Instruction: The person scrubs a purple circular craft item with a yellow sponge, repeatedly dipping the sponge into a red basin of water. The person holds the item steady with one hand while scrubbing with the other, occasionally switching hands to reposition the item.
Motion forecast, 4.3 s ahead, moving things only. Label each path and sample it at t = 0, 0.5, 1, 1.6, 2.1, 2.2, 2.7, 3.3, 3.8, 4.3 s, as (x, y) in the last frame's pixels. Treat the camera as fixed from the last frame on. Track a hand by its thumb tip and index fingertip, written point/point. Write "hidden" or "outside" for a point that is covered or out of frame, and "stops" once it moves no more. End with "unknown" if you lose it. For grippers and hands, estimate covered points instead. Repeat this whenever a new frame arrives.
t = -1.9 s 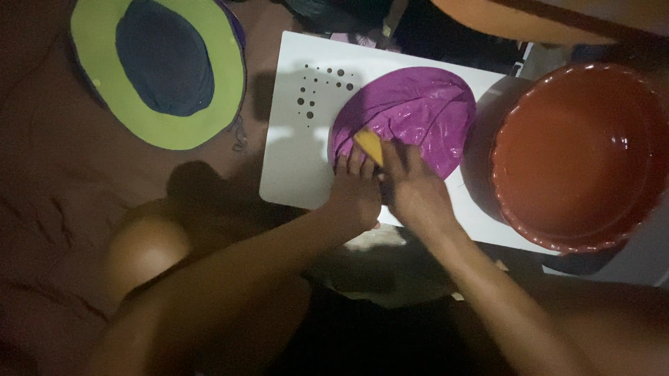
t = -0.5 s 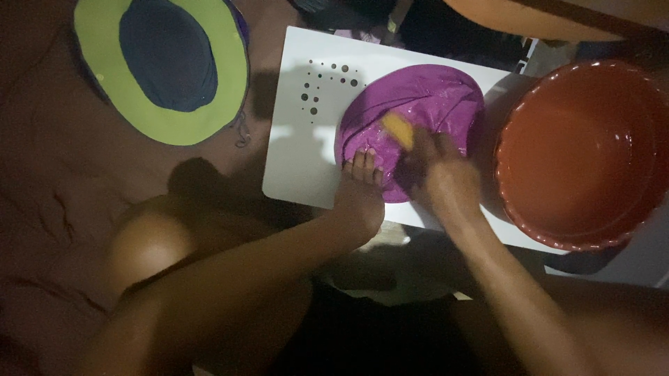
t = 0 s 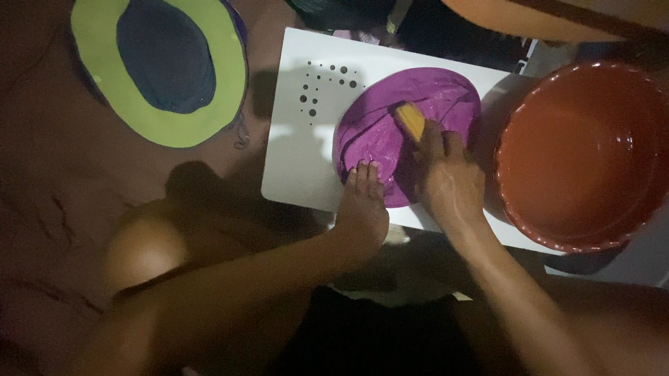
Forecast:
purple bucket hat: (406, 133) (407, 135) (408, 132) (407, 137) (385, 141) (386, 141) (384, 143) (386, 140) stops
yellow scrub brush: (414, 125) (415, 125) (376, 148) (448, 117) (409, 134) (400, 139) (428, 128) (445, 110) (434, 109) (414, 136)
left hand: (380, 201)/(380, 177) (379, 197)/(378, 177) (386, 187)/(386, 166) (376, 196)/(376, 157) (370, 162)/(371, 120) (372, 161)/(373, 120) (367, 147)/(376, 120) (390, 132)/(390, 115) (379, 134)/(356, 129) (343, 141)/(333, 127)
right hand: (411, 161)/(422, 126) (406, 169)/(428, 126) (391, 170)/(398, 135) (429, 156)/(448, 140) (411, 166)/(426, 137) (407, 157)/(425, 137) (428, 153)/(451, 127) (455, 124)/(469, 105) (440, 131)/(450, 106) (425, 172)/(439, 135)

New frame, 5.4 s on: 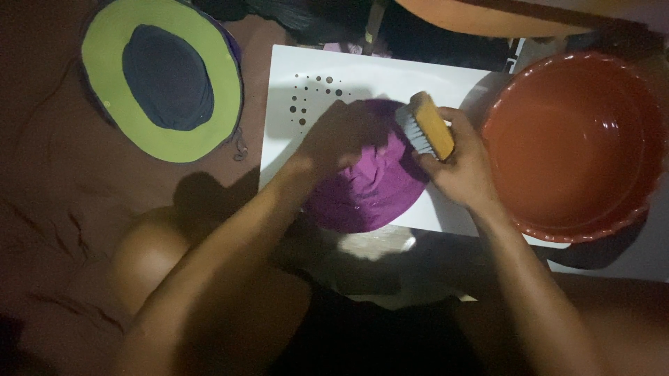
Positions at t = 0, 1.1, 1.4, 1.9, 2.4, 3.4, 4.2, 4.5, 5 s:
purple bucket hat: (366, 167) (370, 152) (367, 153) (372, 152) (371, 148) (375, 153) (373, 153) (378, 152) (385, 152)
yellow scrub brush: (426, 128) (406, 147) (417, 135) (437, 122) (436, 122) (418, 135) (439, 118) (419, 128) (497, 97)
left hand: (370, 133)/(388, 139) (352, 113)/(342, 110) (340, 110)/(332, 105) (368, 179)/(362, 151) (368, 138)/(353, 131) (375, 169)/(353, 159) (345, 118)/(338, 113) (351, 133)/(351, 121) (362, 156)/(365, 110)
right hand: (422, 156)/(432, 115) (409, 163)/(409, 144) (411, 158)/(414, 136) (411, 149)/(418, 140) (420, 146)/(428, 127) (410, 161)/(410, 142) (421, 147)/(421, 139) (407, 154)/(405, 147) (465, 138)/(469, 113)

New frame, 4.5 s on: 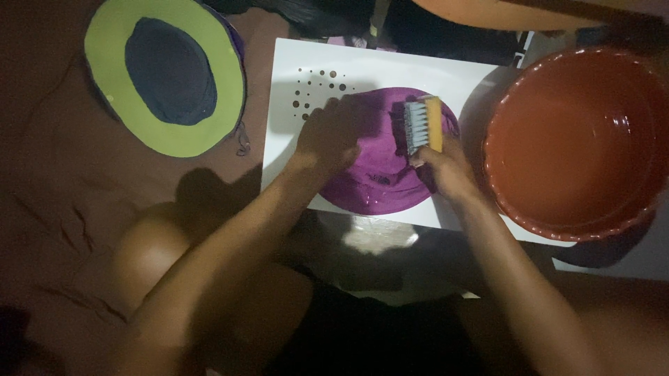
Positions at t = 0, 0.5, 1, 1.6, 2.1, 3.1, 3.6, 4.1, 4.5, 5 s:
yellow scrub brush: (424, 126) (506, 96) (633, 117) (569, 127) (555, 120) outside outside (644, 116) (617, 126) (605, 124)
left hand: (355, 130)/(356, 119) (366, 154)/(370, 108) (385, 158)/(405, 114) (382, 147)/(386, 120) (368, 159)/(368, 128) (367, 159)/(358, 133) (363, 147)/(356, 129) (366, 161)/(358, 134) (351, 147)/(349, 124) (335, 137)/(347, 110)
right hand: (412, 152)/(410, 145) (473, 138)/(477, 112) (595, 127)/(623, 51) (560, 140)/(576, 138) (533, 140)/(554, 137) outside unknown

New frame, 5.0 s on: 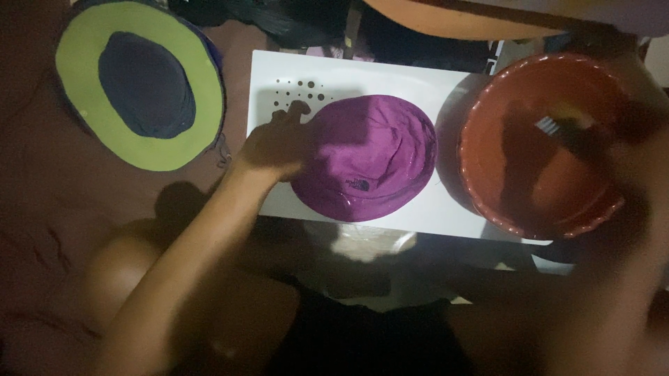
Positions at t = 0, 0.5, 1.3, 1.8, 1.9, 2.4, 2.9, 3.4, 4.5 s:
purple bucket hat: (363, 158) (368, 157) (375, 156) (375, 155) (376, 154) (379, 153) (381, 148) stops
yellow scrub brush: (565, 123) (429, 127) (396, 135) (389, 147) (357, 178) (358, 162) (375, 143) (385, 139) (346, 156)
left hand: (312, 144)/(323, 117) (353, 163)/(342, 109) (352, 186)/(345, 127) (354, 187)/(345, 123) (353, 184)/(345, 122) (349, 175)/(346, 119) (345, 176)/(343, 112) (331, 160)/(340, 112) (340, 160)/(336, 105)
right hand: (571, 122)/(608, 87) (440, 125)/(438, 130) (401, 157)/(409, 130) (393, 176)/(397, 147) (369, 188)/(369, 160) (368, 176)/(373, 148) (376, 164)/(384, 137) (388, 160)/(395, 131) (359, 174)/(362, 141)

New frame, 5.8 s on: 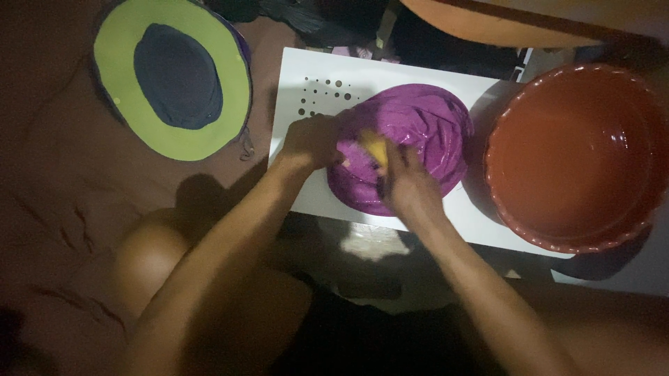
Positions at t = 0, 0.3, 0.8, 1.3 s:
yellow scrub brush: (375, 149) (360, 159) (373, 151) (411, 127)
right hand: (378, 171)/(386, 141) (373, 172)/(376, 143) (384, 167)/(384, 140) (407, 159)/(421, 127)

